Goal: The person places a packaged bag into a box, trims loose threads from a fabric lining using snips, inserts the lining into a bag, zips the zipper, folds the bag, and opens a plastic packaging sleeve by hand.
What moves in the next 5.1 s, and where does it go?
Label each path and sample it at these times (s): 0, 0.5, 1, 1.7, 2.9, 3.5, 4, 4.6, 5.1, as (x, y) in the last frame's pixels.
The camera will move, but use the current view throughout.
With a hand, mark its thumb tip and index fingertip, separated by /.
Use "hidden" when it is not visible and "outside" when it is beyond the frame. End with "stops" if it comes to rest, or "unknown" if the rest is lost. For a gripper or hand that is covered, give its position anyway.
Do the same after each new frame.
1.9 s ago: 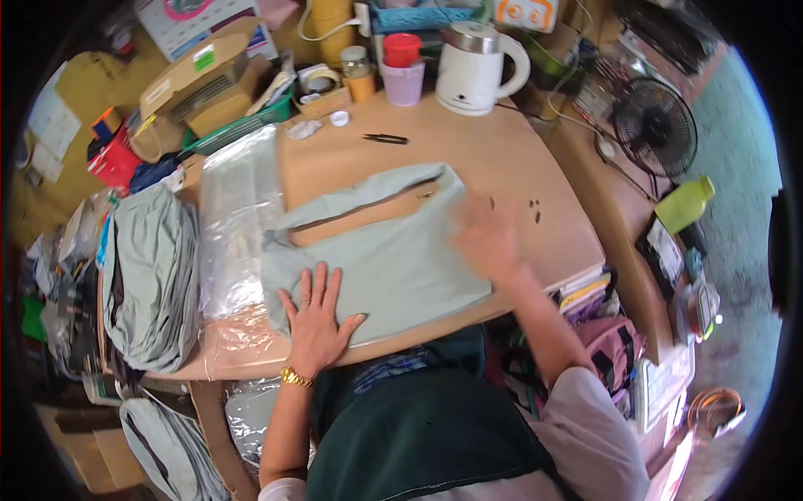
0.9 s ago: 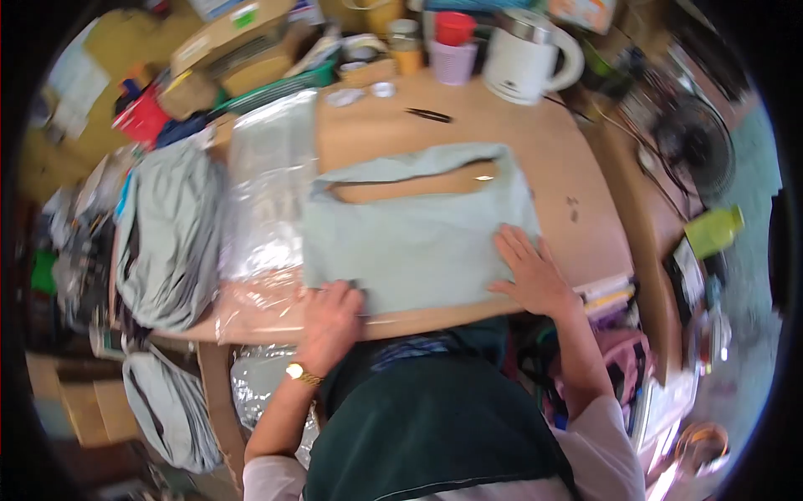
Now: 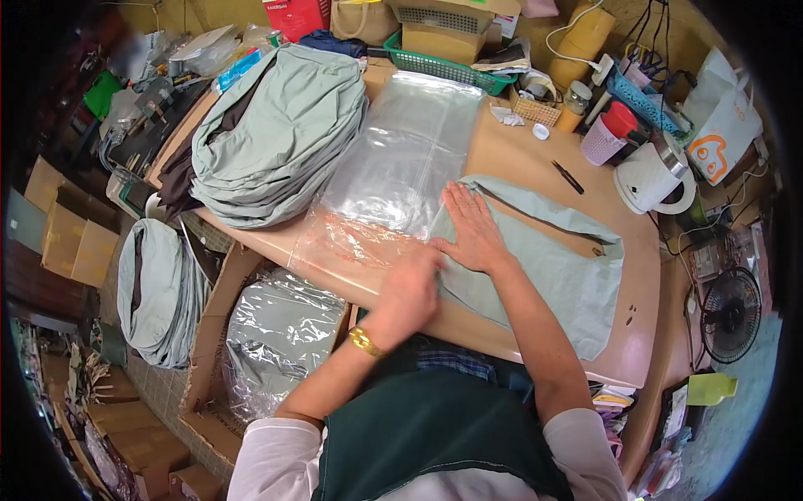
light grey-green fabric shoulder bag: (537, 273) (540, 279) (547, 293) (550, 289) (523, 276) (537, 291) (544, 289) (528, 308) (496, 262)
left hand: (433, 287)/(449, 272) (445, 276)/(431, 296) (436, 297)/(454, 286) (408, 297)/(424, 293) (479, 175)/(495, 168) (572, 275)/(590, 263) (570, 231)/(583, 227) (573, 249)/(565, 241) (576, 243)/(572, 230)
right hand: (432, 237)/(449, 189) (437, 236)/(448, 196) (446, 266)/(450, 223) (442, 271)/(451, 224) (525, 313)/(547, 275) (521, 317)/(547, 275) unknown

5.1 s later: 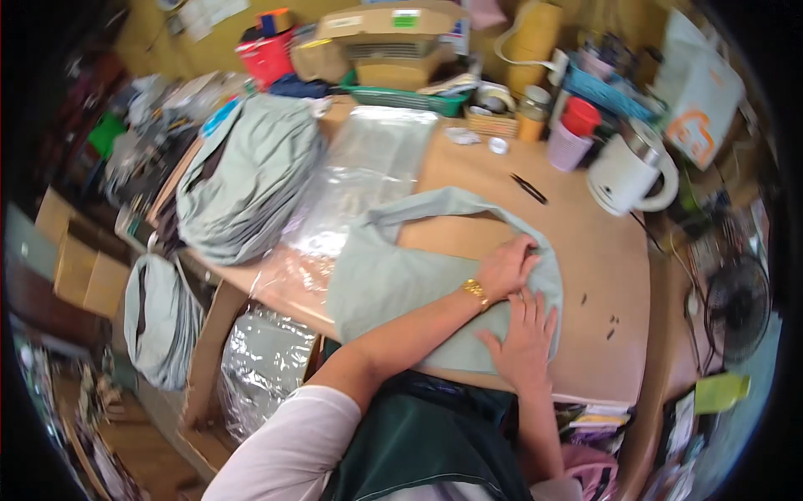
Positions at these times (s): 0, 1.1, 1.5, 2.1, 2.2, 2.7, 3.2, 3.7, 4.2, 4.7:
light grey-green fabric shoulder bag: (433, 286) (481, 292) stops
left hand: (533, 258)/(528, 244) (283, 257)/(279, 253) (310, 269)/(310, 255) (324, 250)/(320, 224) (323, 248)/(323, 227) (321, 211)/(318, 214) (318, 222)/(306, 196) (293, 213)/(292, 215) (288, 222)/(290, 213) (288, 266)/(302, 257)
right hand: (490, 330)/(516, 301) (317, 252)/(325, 248) (322, 230)/(332, 234) (330, 276)/(320, 254) (385, 288)/(384, 259) (452, 305)/(462, 275) (316, 237)/(320, 206) (313, 255)/(316, 234) (305, 250)/(314, 216) (297, 251)/(307, 213)

